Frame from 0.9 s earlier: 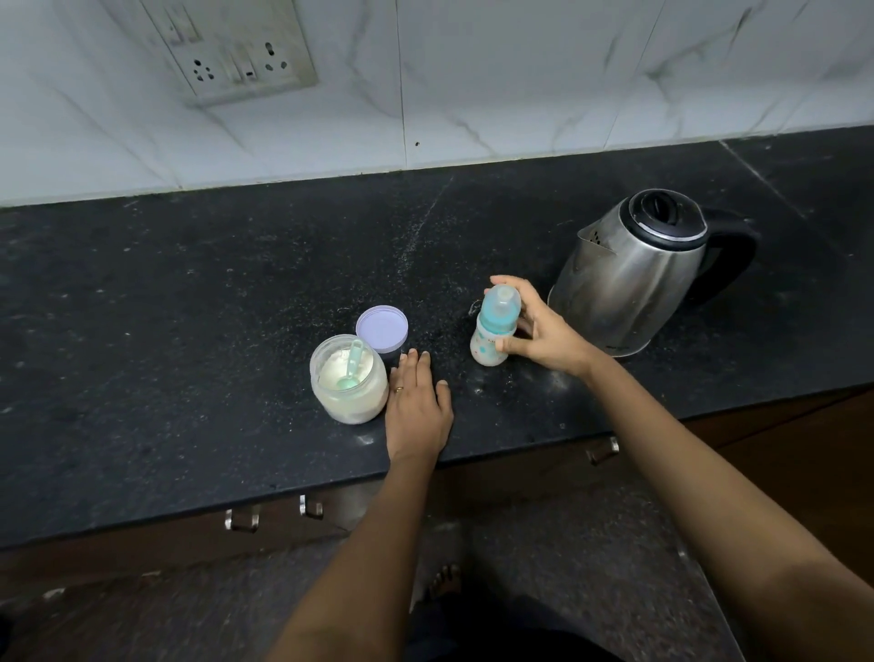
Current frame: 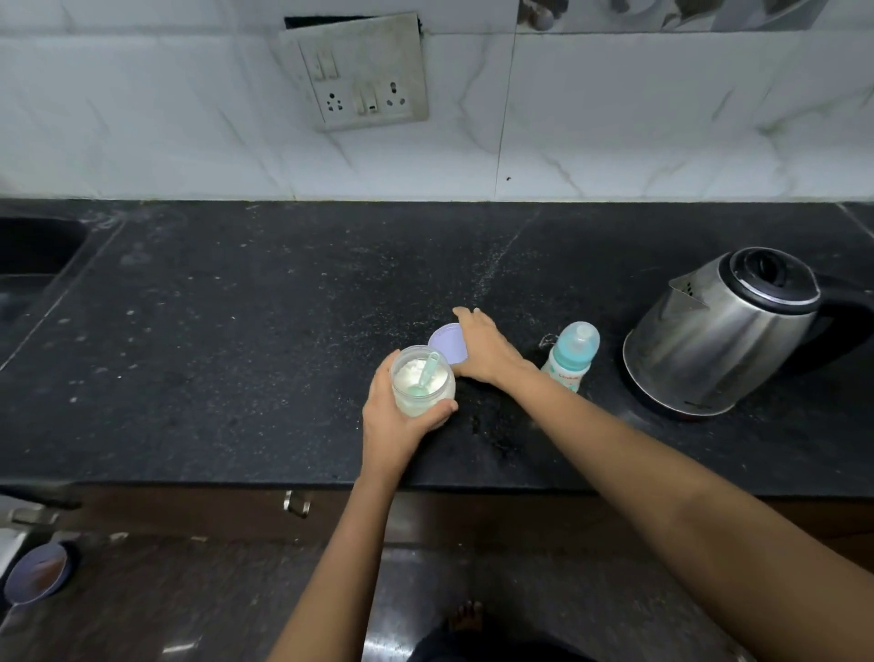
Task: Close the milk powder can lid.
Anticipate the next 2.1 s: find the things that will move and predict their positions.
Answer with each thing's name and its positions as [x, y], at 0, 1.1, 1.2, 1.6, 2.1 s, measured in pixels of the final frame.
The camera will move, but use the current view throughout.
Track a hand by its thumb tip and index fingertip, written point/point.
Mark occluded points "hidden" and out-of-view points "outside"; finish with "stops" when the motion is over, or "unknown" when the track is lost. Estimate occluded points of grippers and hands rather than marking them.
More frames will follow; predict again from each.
round lavender lid: [451, 343] [417, 361] [415, 364] [426, 360] [422, 361]
right hand: [440, 372]/[458, 309] [402, 388]/[402, 352] [397, 386]/[417, 351] [414, 368]/[474, 353] [416, 390]/[390, 352]

